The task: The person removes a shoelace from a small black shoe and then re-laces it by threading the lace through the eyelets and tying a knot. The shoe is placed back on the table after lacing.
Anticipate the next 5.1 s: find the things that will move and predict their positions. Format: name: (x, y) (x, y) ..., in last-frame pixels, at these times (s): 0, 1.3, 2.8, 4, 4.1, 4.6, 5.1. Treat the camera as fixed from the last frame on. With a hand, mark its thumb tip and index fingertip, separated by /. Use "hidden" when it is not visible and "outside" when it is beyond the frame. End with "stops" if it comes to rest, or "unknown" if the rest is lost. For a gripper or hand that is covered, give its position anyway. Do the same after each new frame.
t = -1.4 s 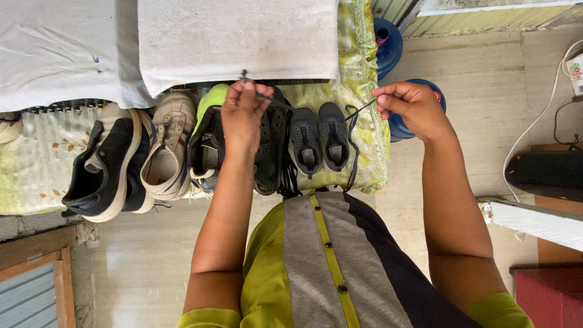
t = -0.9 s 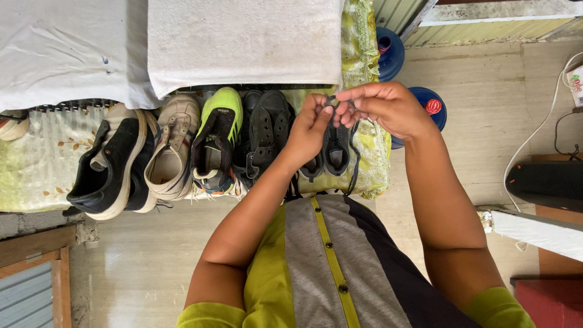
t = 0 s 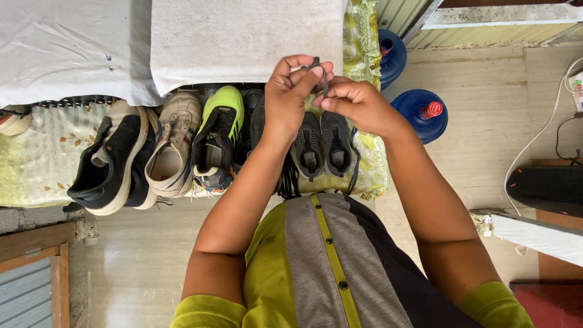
dark grey flat shoelace: (325, 87) (339, 91) (341, 89) (344, 85) (341, 81) (323, 77) (300, 89)
left hand: (315, 69)/(311, 59) (312, 84)/(315, 80) (338, 86)/(339, 78) (351, 57)/(358, 55) (343, 51)/(352, 48) (316, 43)/(326, 38) (295, 50)/(300, 57)
right hand: (325, 104)/(317, 103) (339, 102)/(334, 94) (339, 95)/(342, 94) (333, 138)/(344, 134) (333, 139)/(344, 134) (337, 131)/(344, 123) (341, 129)/(342, 126)

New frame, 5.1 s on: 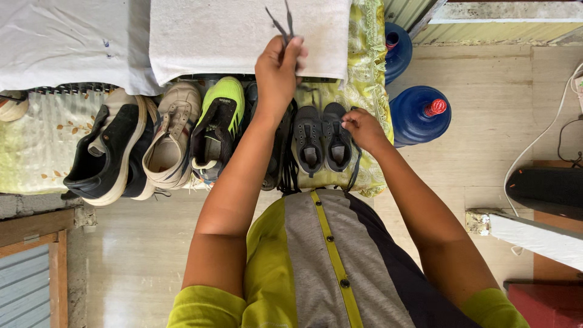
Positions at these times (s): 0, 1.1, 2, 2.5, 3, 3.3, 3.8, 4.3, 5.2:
dark grey flat shoelace: (302, 84) (334, 118) (328, 98) (335, 123) (337, 119) (339, 124) (332, 127) (331, 125) (322, 127)
left hand: (300, 43)/(304, 51) (329, 121)/(319, 118) (313, 61)/(321, 74) (243, 112)/(241, 113) (327, 120)/(330, 112) (327, 124)/(328, 123) (315, 127)/(309, 135) (323, 132)/(320, 139) (318, 130)/(318, 135)
right hand: (343, 125)/(344, 122) (348, 119)/(346, 119) (332, 104)/(332, 101) (428, 118)/(427, 116) (347, 125)/(349, 117) (349, 131)/(348, 125) (349, 138)/(350, 136) (343, 128)/(339, 117) (324, 126)/(318, 123)

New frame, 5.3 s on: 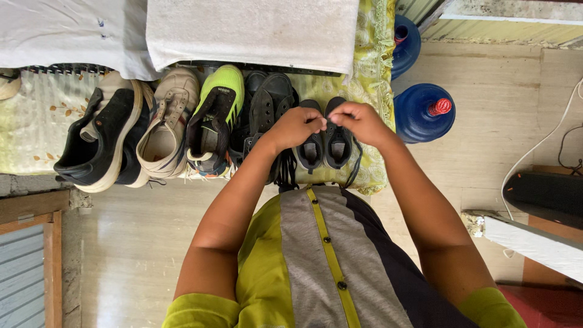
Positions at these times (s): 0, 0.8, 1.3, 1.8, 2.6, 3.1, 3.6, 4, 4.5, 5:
dark grey flat shoelace: (327, 120) (340, 113) (335, 123) (331, 123) (329, 124) (328, 123) (300, 117) (301, 119) (329, 117) (318, 122)
left hand: (322, 123)/(321, 129) (341, 113)/(338, 115) (341, 137)/(326, 128) (327, 128)/(325, 120) (322, 121)/(324, 119) (321, 122)/(321, 121) (251, 115)/(248, 116) (240, 129)/(225, 131) (326, 120)/(324, 118) (296, 129)/(297, 128)
right hand: (333, 118)/(329, 118) (345, 115)/(342, 109) (342, 121)/(340, 120) (339, 124)/(338, 123) (332, 125)/(334, 122) (333, 126)/(334, 122) (336, 125)/(338, 119) (339, 119)/(337, 114) (341, 118)/(337, 112) (336, 117)/(334, 110)

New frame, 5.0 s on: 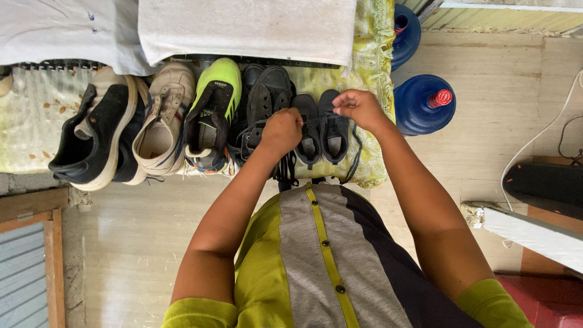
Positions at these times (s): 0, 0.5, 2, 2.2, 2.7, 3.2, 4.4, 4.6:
dark grey flat shoelace: (319, 117) (331, 114) (340, 116) (341, 119) (337, 120) (338, 116) (339, 118) (340, 120)
left hand: (297, 123)/(297, 123) (322, 117)/(320, 113) (331, 113)/(332, 112) stops
right hand: (338, 111)/(336, 103) (341, 116)/(343, 110) (346, 122)/(349, 115) (345, 123)/(346, 119) (340, 126)/(343, 124) (349, 125)/(343, 119) (342, 118)/(345, 128) (343, 119)/(344, 131)

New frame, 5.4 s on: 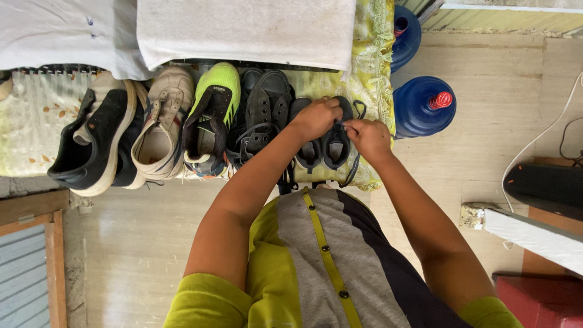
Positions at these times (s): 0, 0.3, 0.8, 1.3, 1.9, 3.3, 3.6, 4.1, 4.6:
dark grey flat shoelace: (342, 125) (343, 120) (341, 121) (333, 118) (332, 125) (355, 130) (352, 125) (347, 112) (343, 109)
left hand: (331, 120)/(338, 118) (328, 115)/(338, 113) (327, 116)/(330, 113) (315, 120)/(317, 118) (313, 125)/(316, 128) (344, 133)/(345, 126) (347, 126)/(345, 122) (344, 117)/(347, 112) (314, 99)/(314, 102)
right hand: (346, 128)/(346, 125) (350, 127)/(347, 129) (352, 130)/(352, 130) (336, 129)/(344, 115) (336, 132)/(345, 129) (358, 116)/(356, 126) (354, 122)/(354, 133) (380, 120)/(375, 125) (379, 120)/(375, 129)

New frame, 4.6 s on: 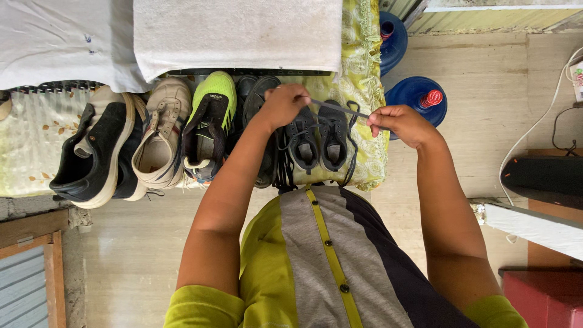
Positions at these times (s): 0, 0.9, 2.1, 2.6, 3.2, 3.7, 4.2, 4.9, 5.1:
dark grey flat shoelace: (335, 108) (347, 118) (341, 127) (343, 127) (346, 131) (347, 133) (359, 129) (348, 127) (357, 130)
left hand: (306, 100)/(307, 103) (345, 121)/(343, 117) (335, 121)/(334, 121) (335, 125)/(333, 125) stops
right hand: (371, 116)/(368, 125) (347, 119)/(345, 124) (343, 133)/(345, 126) (350, 132)/(345, 128) (349, 127)/(345, 127) (355, 127)/(352, 127) (401, 137)/(398, 140) (358, 130)/(355, 126) (388, 140)/(389, 137)

